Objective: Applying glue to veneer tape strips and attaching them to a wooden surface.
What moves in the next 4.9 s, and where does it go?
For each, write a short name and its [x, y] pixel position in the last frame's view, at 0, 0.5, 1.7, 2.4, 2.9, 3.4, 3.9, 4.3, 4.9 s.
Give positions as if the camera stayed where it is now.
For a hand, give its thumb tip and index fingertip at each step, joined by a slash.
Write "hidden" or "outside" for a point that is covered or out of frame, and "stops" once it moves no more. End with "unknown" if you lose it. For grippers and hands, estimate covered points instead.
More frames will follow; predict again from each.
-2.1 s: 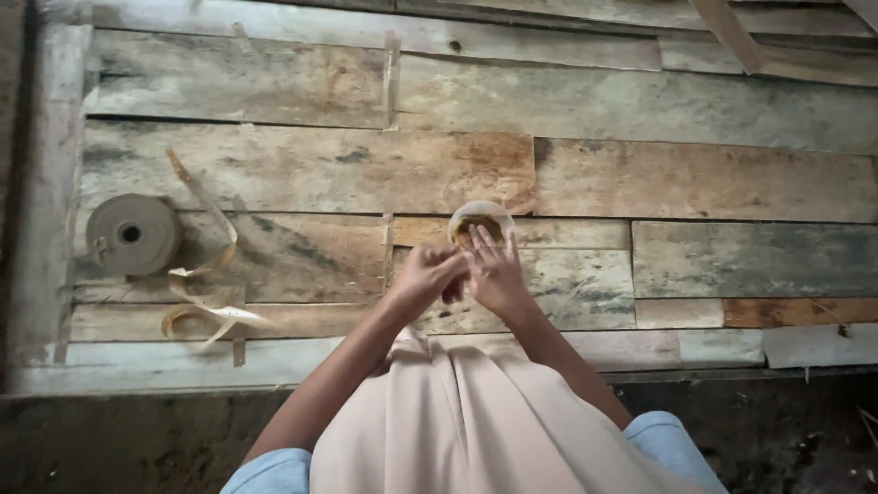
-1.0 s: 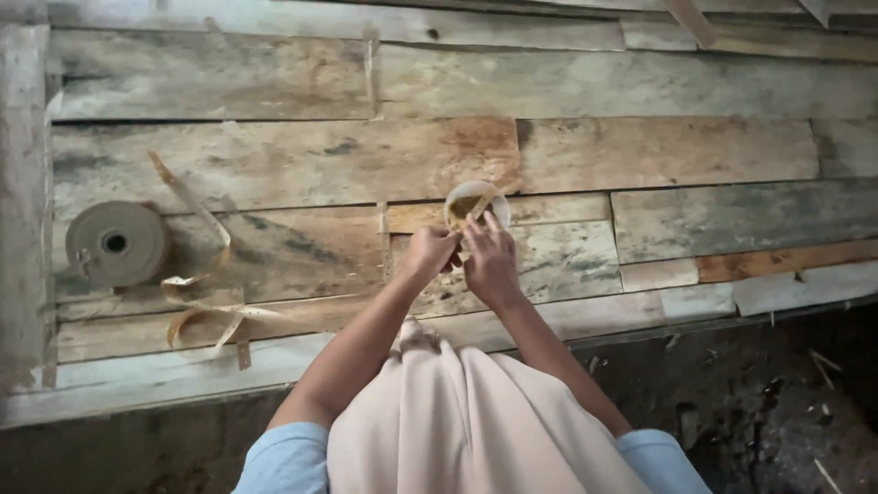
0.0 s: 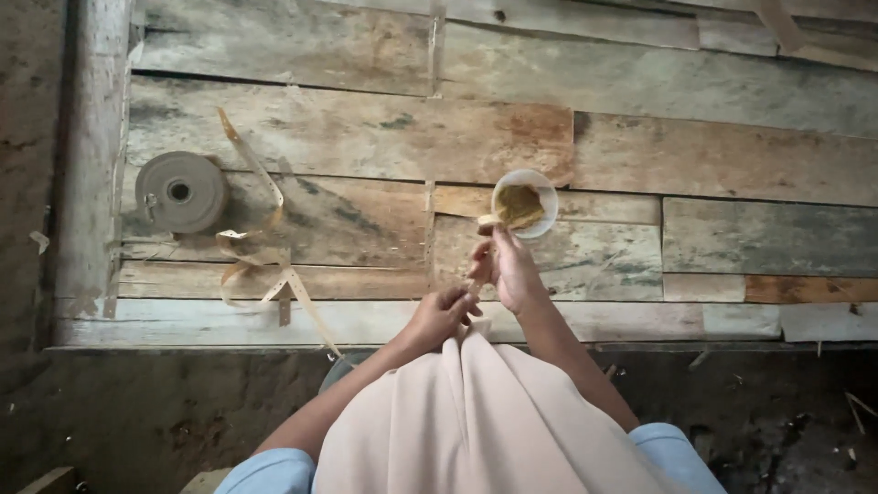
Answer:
perforated brown veneer tape strip: [479, 268] [442, 267] [434, 269] [429, 272] [426, 289] [429, 299] [452, 296] stops
left hand: [469, 301]/[477, 301] [396, 242]/[416, 208] [437, 222]/[443, 202] [435, 224]/[443, 203] [434, 233]/[442, 194] [444, 194]/[454, 156] [486, 191]/[489, 163] [471, 189]/[479, 156] [481, 200]/[487, 165]
right hand: [495, 225]/[482, 229] [434, 226]/[424, 237] [430, 237]/[425, 242] [435, 243]/[437, 246] [456, 212]/[461, 225] [459, 234]/[457, 237] [468, 254]/[462, 255] stops

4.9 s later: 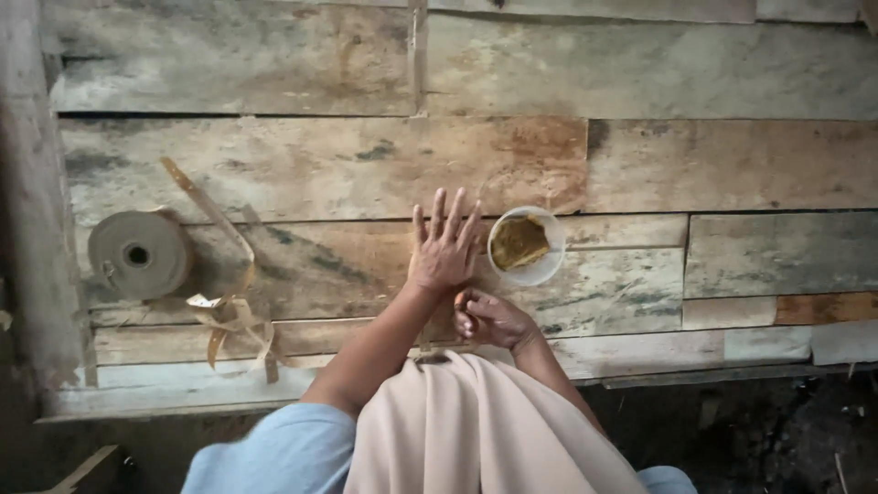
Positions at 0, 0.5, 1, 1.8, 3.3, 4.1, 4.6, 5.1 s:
perforated brown veneer tape strip: [450, 346] [446, 352] [454, 338] [519, 302] [550, 238] [559, 229] [548, 234] [491, 264]
left hand: [477, 238]/[482, 202] [437, 184]/[431, 146] [481, 198]/[480, 160] [502, 333]/[504, 316] [512, 269]/[512, 281] [507, 267]/[505, 281] [509, 269]/[506, 285] [489, 319]/[490, 349]
right hand: [467, 301]/[456, 297] [470, 303]/[459, 300] [469, 301]/[457, 300] [546, 260]/[548, 255] [539, 266]/[529, 257] [520, 282]/[510, 252] [501, 278]/[501, 248] [505, 279]/[501, 246]

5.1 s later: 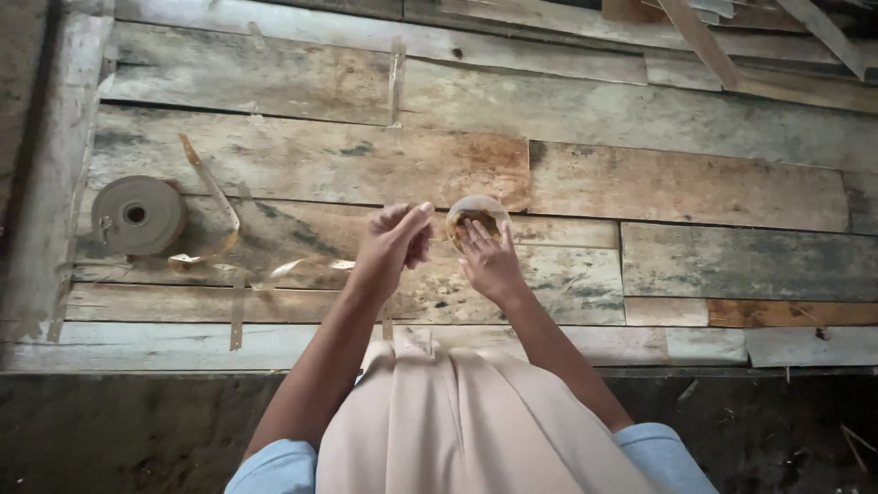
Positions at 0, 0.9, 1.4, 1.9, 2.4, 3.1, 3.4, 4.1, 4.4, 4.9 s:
perforated brown veneer tape strip: [442, 215] [488, 303] [447, 292] [470, 234] [446, 204] [405, 178] [401, 185] [436, 252] [443, 291] [489, 285]
clear plastic cup with brown sponge: [477, 225] [477, 225] [477, 225] [477, 225] [475, 221] [475, 223] [470, 229] [439, 242] stops
left hand: [428, 207]/[429, 237] [479, 338]/[483, 338] [450, 275]/[448, 262] [420, 195]/[422, 196] [430, 195]/[434, 193] [357, 137]/[368, 137] [363, 147]/[372, 139] [431, 243]/[428, 200] [430, 239]/[444, 230] [471, 321]/[483, 299]
right hand: [461, 261]/[457, 230] [500, 244]/[495, 244] [447, 301]/[448, 312] [526, 270]/[529, 264] [454, 243]/[468, 213] [444, 250]/[467, 224] [440, 255]/[446, 228] [440, 248]/[441, 228] [440, 277]/[438, 266] [513, 297]/[511, 299]

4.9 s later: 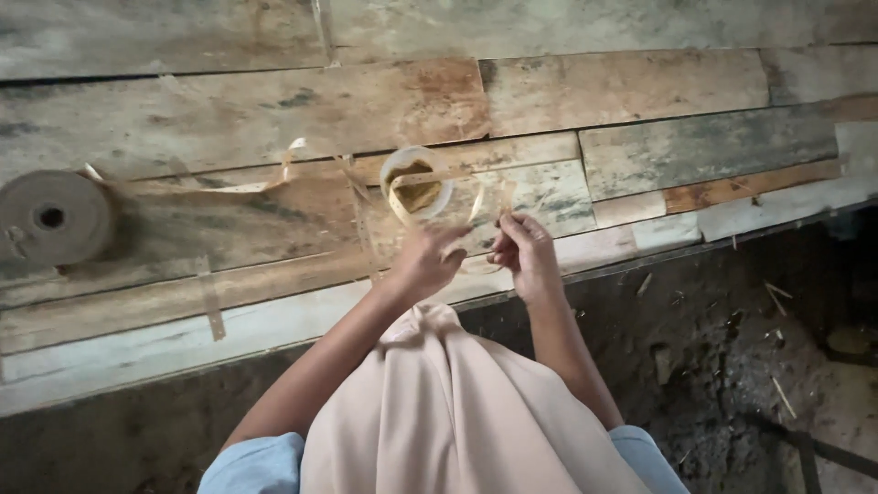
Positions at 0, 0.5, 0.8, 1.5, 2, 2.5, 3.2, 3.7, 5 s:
perforated brown veneer tape strip: [476, 213] [499, 313] [514, 298] [526, 287] [525, 287] [527, 287] [535, 293] [542, 291] [560, 273]
left hand: [465, 252]/[473, 228] [481, 275]/[480, 260] [444, 231]/[438, 219] [506, 275]/[497, 246] [506, 276]/[501, 247] [500, 283]/[505, 250] [502, 280]/[501, 255] [512, 288]/[508, 263] [540, 215]/[543, 193]
right hand: [502, 219]/[499, 222] [510, 257]/[509, 264] [537, 252]/[536, 255] [505, 262]/[510, 268] [503, 263]/[505, 270] [502, 264]/[506, 271] [510, 262]/[512, 271] [516, 259]/[522, 265] [581, 244]/[574, 231]

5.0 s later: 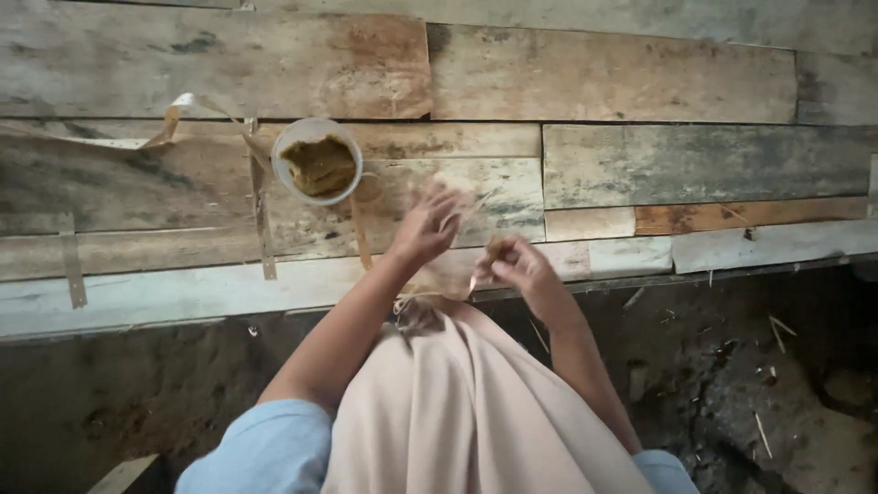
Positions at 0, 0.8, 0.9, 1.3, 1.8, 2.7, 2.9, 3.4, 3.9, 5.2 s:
perforated brown veneer tape strip: [460, 294] [472, 222] [460, 217] [378, 178] [356, 131] [309, 157] [268, 163] [255, 156] [317, 136] [359, 145]
left hand: [464, 220]/[471, 195] [440, 258]/[440, 263] [418, 258]/[419, 267] [332, 222]/[343, 223] [264, 200]/[278, 213] [264, 178]/[280, 193] [194, 150]/[223, 176] [153, 173]/[214, 151] [297, 227]/[333, 200] [338, 85]/[342, 84]
right hand: [490, 265]/[487, 247] [525, 208]/[543, 178] [524, 194]/[544, 167] [446, 142]/[465, 116] [453, 77]/[467, 60] [300, 215]/[294, 170] [314, 213]/[305, 170] [326, 154]/[309, 130] [345, 85]/[317, 91] [377, 194]/[375, 196]

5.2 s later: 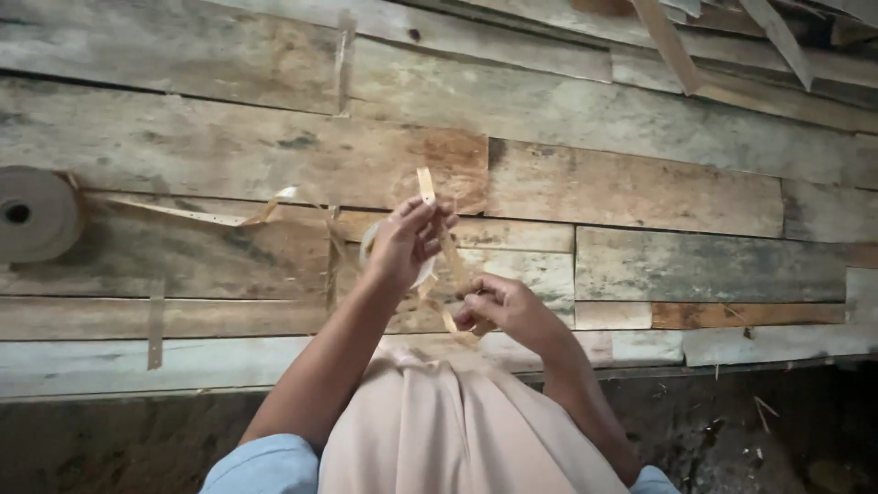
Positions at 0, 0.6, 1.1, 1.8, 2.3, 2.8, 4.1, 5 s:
perforated brown veneer tape strip: [450, 251] [510, 211] [490, 190] [492, 185] [490, 181] [490, 180] [488, 185] [490, 187]
left hand: [436, 200]/[436, 197] [514, 145]/[506, 136] [487, 129]/[489, 123] [491, 120]/[491, 118] [489, 127]/[480, 124] [492, 125]/[473, 114] [491, 141]/[497, 120] [497, 157]/[502, 127]
right hand: [466, 296]/[461, 296] [507, 264]/[503, 266] [491, 234]/[487, 238] [488, 230]/[483, 233] [490, 216]/[483, 224] stops

